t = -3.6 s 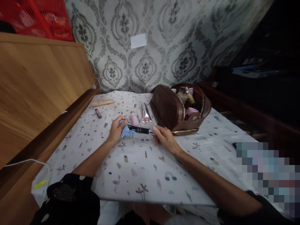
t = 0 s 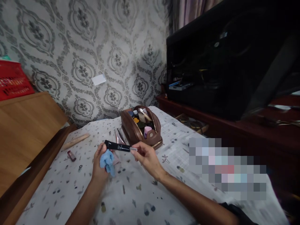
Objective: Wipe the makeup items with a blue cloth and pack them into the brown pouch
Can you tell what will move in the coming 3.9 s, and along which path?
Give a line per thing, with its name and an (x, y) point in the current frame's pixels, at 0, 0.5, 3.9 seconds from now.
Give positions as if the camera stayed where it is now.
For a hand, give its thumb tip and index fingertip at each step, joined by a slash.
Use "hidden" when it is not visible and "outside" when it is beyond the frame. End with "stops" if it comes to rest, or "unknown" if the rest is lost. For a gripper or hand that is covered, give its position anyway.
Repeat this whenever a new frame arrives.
black makeup tube with silver cap: (120, 147) (132, 156) (138, 122)
blue cloth: (108, 162) hidden (128, 172)
right hand: (130, 151)/(132, 151) (144, 163)/(145, 167) (131, 152)/(134, 159)

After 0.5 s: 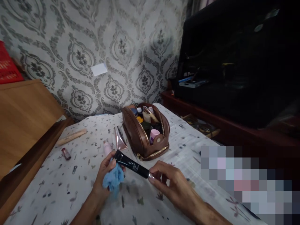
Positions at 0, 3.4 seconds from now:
black makeup tube with silver cap: (134, 166) (144, 123)
right hand: (149, 176)/(150, 181) (133, 160)/(137, 169)

